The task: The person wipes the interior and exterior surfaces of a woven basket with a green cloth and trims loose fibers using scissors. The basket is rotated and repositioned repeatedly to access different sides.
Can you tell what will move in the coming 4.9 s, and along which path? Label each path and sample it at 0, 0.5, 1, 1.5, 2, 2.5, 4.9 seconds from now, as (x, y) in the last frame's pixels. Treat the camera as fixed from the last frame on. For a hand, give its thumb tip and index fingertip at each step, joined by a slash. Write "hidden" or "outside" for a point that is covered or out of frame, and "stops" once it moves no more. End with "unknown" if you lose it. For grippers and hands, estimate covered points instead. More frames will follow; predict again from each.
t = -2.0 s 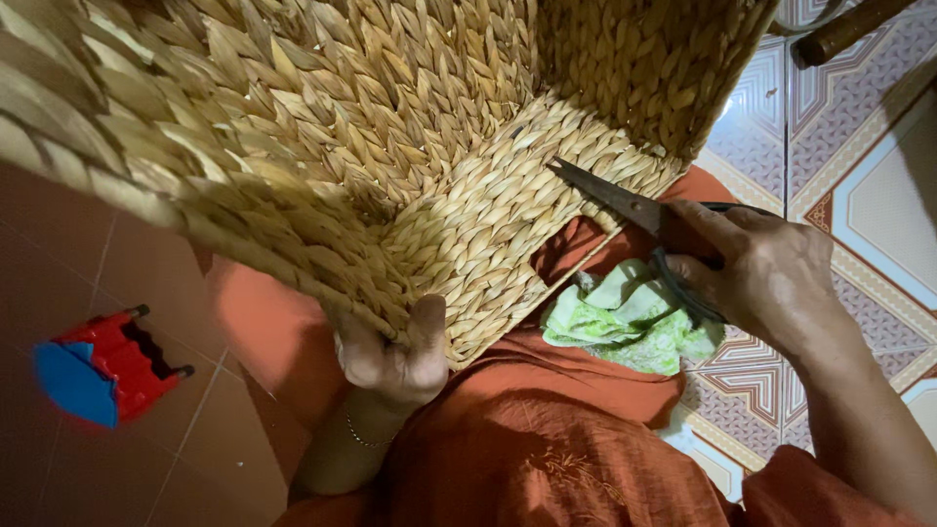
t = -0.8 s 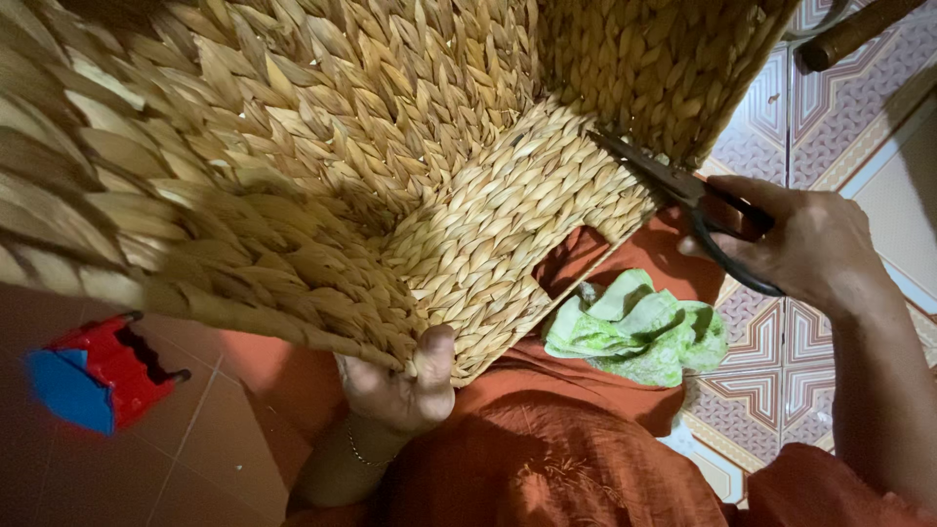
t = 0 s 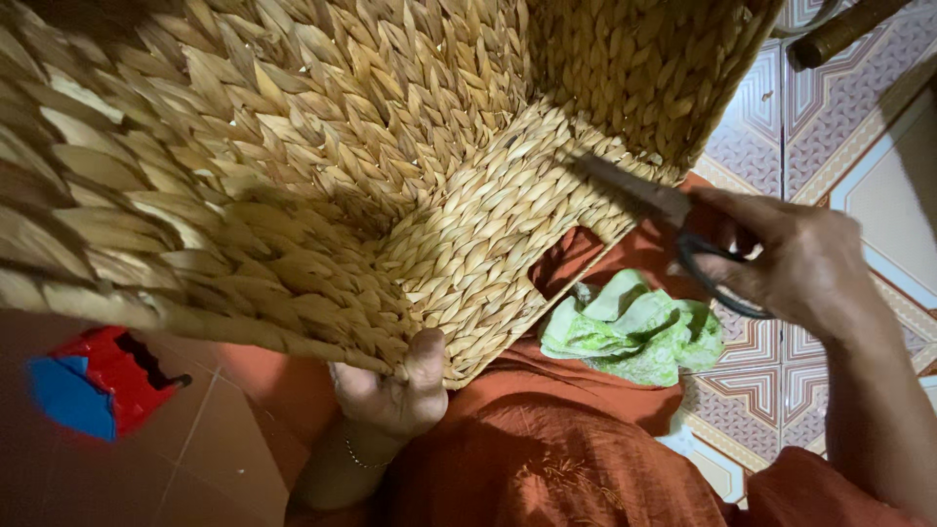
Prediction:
woven basket: (398, 157) (399, 156) (396, 155) (399, 157) (391, 154) (404, 159) (408, 93)
black-handled scissors: (681, 209) (666, 183) (665, 189) (675, 207) (809, 201) (801, 168) (801, 168)
green cloth: (631, 329) (631, 329) (631, 329) (631, 329) (631, 329) (631, 329) (579, 22)
left hand: (423, 335)/(349, 293) (423, 333)/(351, 293) (421, 335)/(349, 296) (418, 333)/(348, 295) (411, 330)/(340, 299) (395, 322)/(319, 300) outside
right hand: (699, 253)/(704, 196) (690, 248)/(699, 175) (685, 244)/(689, 182) (687, 243)/(690, 200) (791, 246)/(826, 213) (750, 196)/(787, 153) (592, 76)/(616, 23)

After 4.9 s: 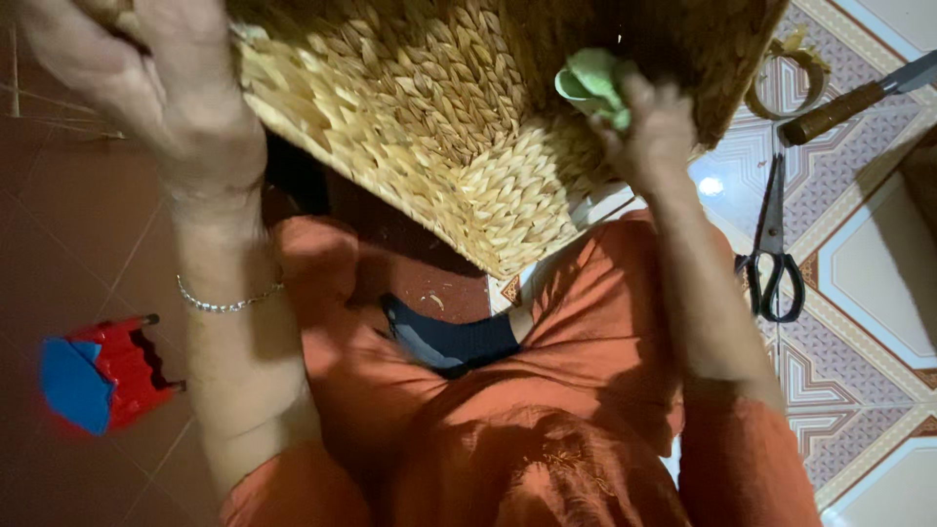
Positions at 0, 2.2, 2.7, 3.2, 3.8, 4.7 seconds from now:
woven basket: (468, 102) hidden (386, 47) (382, 55) (416, 75) (358, 162)
green cloth: (593, 85) (596, 43) (472, 196) (401, 175) (268, 163) (682, 142)
right hand: (601, 124)/(622, 84) (600, 79)/(604, 75) (474, 195)/(465, 173) (405, 198)/(394, 180) (296, 214)/(267, 179) (684, 166)/(673, 163)

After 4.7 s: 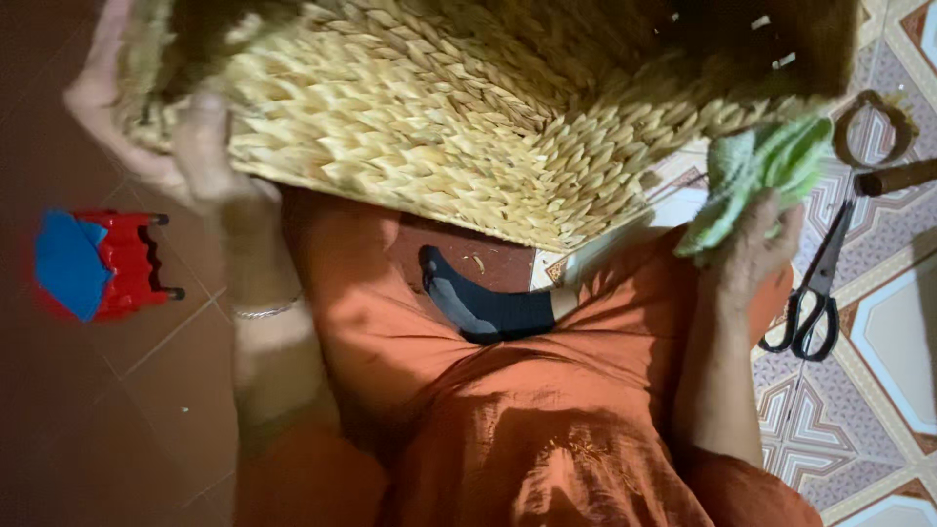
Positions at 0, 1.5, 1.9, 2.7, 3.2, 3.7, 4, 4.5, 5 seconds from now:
woven basket: (483, 95) (503, 123) (502, 132) (511, 132) (508, 131) (488, 134) stops
black-handled scissors: (815, 283) (815, 283) (815, 283) (815, 283) (815, 283) (815, 283) (845, 275) (831, 274) (854, 294)
green cloth: (758, 173) (822, 97) (720, 212) (593, 259) (727, 187) (592, 151) stops
left hand: (221, 97)/(135, 43) (339, 172)/(327, 162) (343, 198)/(337, 188) (472, 204)/(469, 188) (594, 230)/(594, 220) (588, 217)/(580, 218) (590, 226)/(586, 224) stops
right hand: (769, 194)/(755, 189) (783, 124)/(790, 103) (697, 239)/(712, 208) (628, 283)/(613, 241) (694, 210)/(737, 176) (827, 279)/(837, 269) (791, 317)/(807, 309) (796, 324)/(826, 318) (811, 347)/(863, 326)

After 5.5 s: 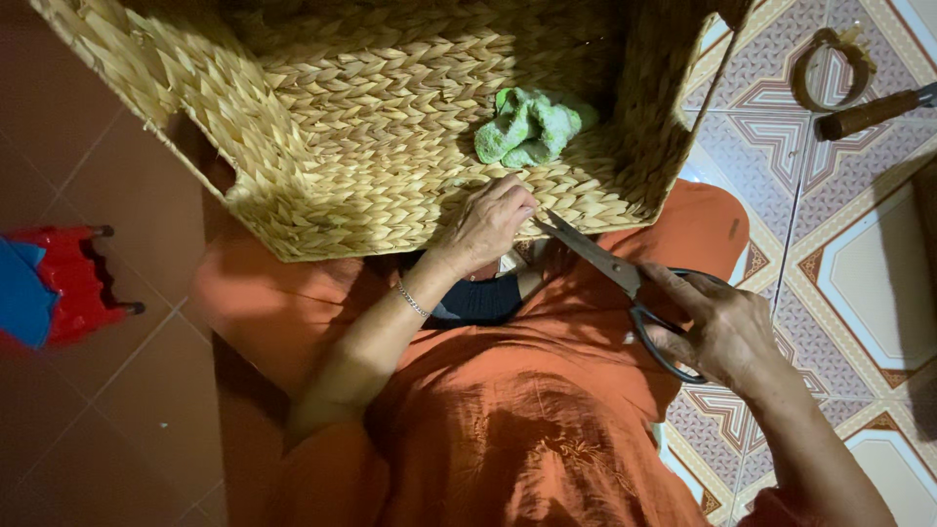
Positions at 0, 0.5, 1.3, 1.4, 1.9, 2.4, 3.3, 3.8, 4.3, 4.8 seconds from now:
woven basket: (410, 117) (419, 124) (455, 90) (459, 78) (445, 85) (450, 87) (446, 99) (448, 108) stops
black-handled scissors: (630, 278) (600, 271) (720, 262) (710, 301) stops
green cloth: (530, 129) (530, 129) (530, 129) (530, 129) (523, 133) (479, 147) (470, 184) (376, 191) (411, 220) (356, 230)
left hand: (534, 208)/(528, 207) (532, 218)/(529, 216) (534, 187)/(517, 154) (533, 183)/(509, 145) (550, 182)/(513, 125) (457, 149)/(456, 128) (479, 198)/(482, 185) (420, 207)/(434, 173) (436, 237)/(447, 225) (403, 250)/(420, 223)
right hand: (642, 334)/(650, 266) (630, 316)/(619, 254) (751, 264)/(774, 258) (750, 247)/(774, 242) (628, 173)/(647, 133) (642, 171)/(664, 129) (650, 165)/(683, 124) (653, 165)/(686, 125) (654, 166)/(682, 126) (661, 160)/(690, 122)

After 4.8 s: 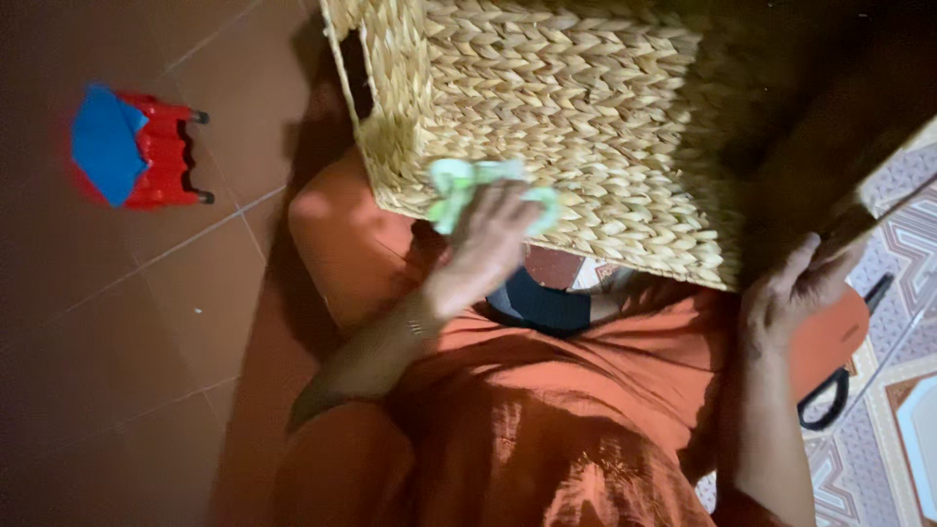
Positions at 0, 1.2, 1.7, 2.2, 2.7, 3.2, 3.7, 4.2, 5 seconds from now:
woven basket: (615, 117) (634, 115) (620, 127) (619, 121) (619, 120) (619, 121) (627, 124) stops
black-handled scissors: (832, 386) (832, 386) (832, 386) (832, 386) (832, 386) (832, 386) (832, 386) (850, 374) (868, 393)
green cloth: (480, 192) (692, 260) (448, 169) (500, 148) (500, 147) (499, 159) (496, 169) (482, 173) (470, 166)
left hand: (512, 229)/(542, 210) (694, 312)/(725, 303) (459, 183)/(461, 175) (577, 188)/(578, 184) (580, 185)/(574, 186) (568, 173)/(566, 174) (556, 169)/(550, 167) (550, 165)/(543, 157) (546, 182)/(542, 185)
right hand: (813, 238)/(863, 212) (820, 244)/(871, 214) (819, 242)/(867, 214) (821, 241)/(869, 214) (822, 242)/(871, 214) (821, 243)/(870, 213) (820, 254)/(871, 223) (840, 379)/(859, 382) (851, 400)/(896, 399)

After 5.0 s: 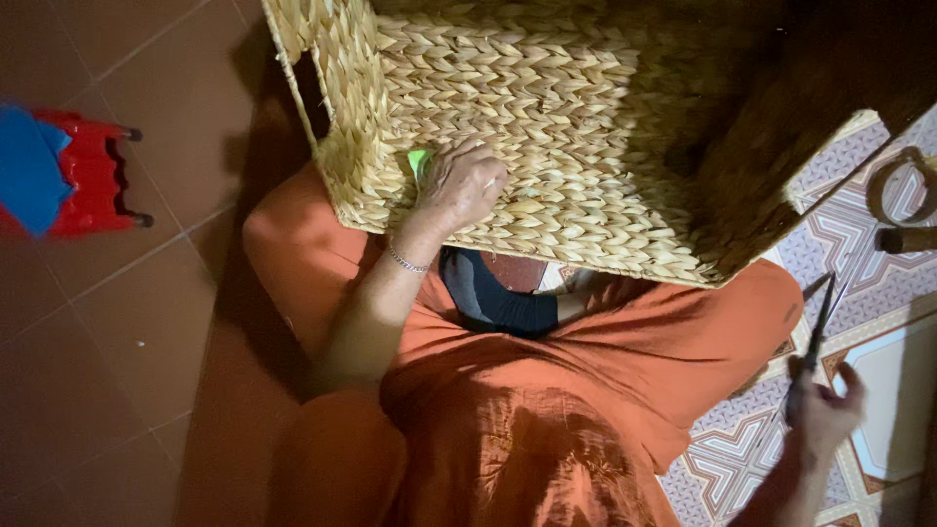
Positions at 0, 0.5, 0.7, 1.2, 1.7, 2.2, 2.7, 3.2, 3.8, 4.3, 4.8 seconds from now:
woven basket: (571, 124) (577, 123) (571, 117) (571, 124) (570, 124) (575, 121) (570, 117) (588, 81) (616, 62) (610, 33) (619, 46)
black-handled scissors: (810, 359) (643, 283) (591, 254) (572, 244) (565, 236) (580, 241) (841, 355) (805, 371) stops
green cloth: (423, 168) (422, 169) (417, 168) (418, 167) (419, 168) (418, 168) (466, 153) (533, 179) (425, 149) outside (347, 102)
left hand: (500, 180)/(496, 183) (496, 177)/(491, 181) (495, 174)/(489, 177) (498, 174)/(491, 179) (499, 175)/(492, 176) (490, 160)/(488, 159) (469, 179)/(459, 123) (528, 193)/(545, 164) (419, 141)/(434, 137) (368, 34)/outside (340, 118)/(326, 68)
right hand: (796, 367)/(835, 362) (646, 318)/(672, 271) (614, 289)/(623, 235) (618, 277)/(601, 229) (631, 270)/(599, 218) (616, 281)/(630, 246) (801, 373)/(836, 363) (810, 322)/(843, 322) (744, 207)/(799, 170) (740, 206)/(791, 169) (749, 203)/(799, 169)

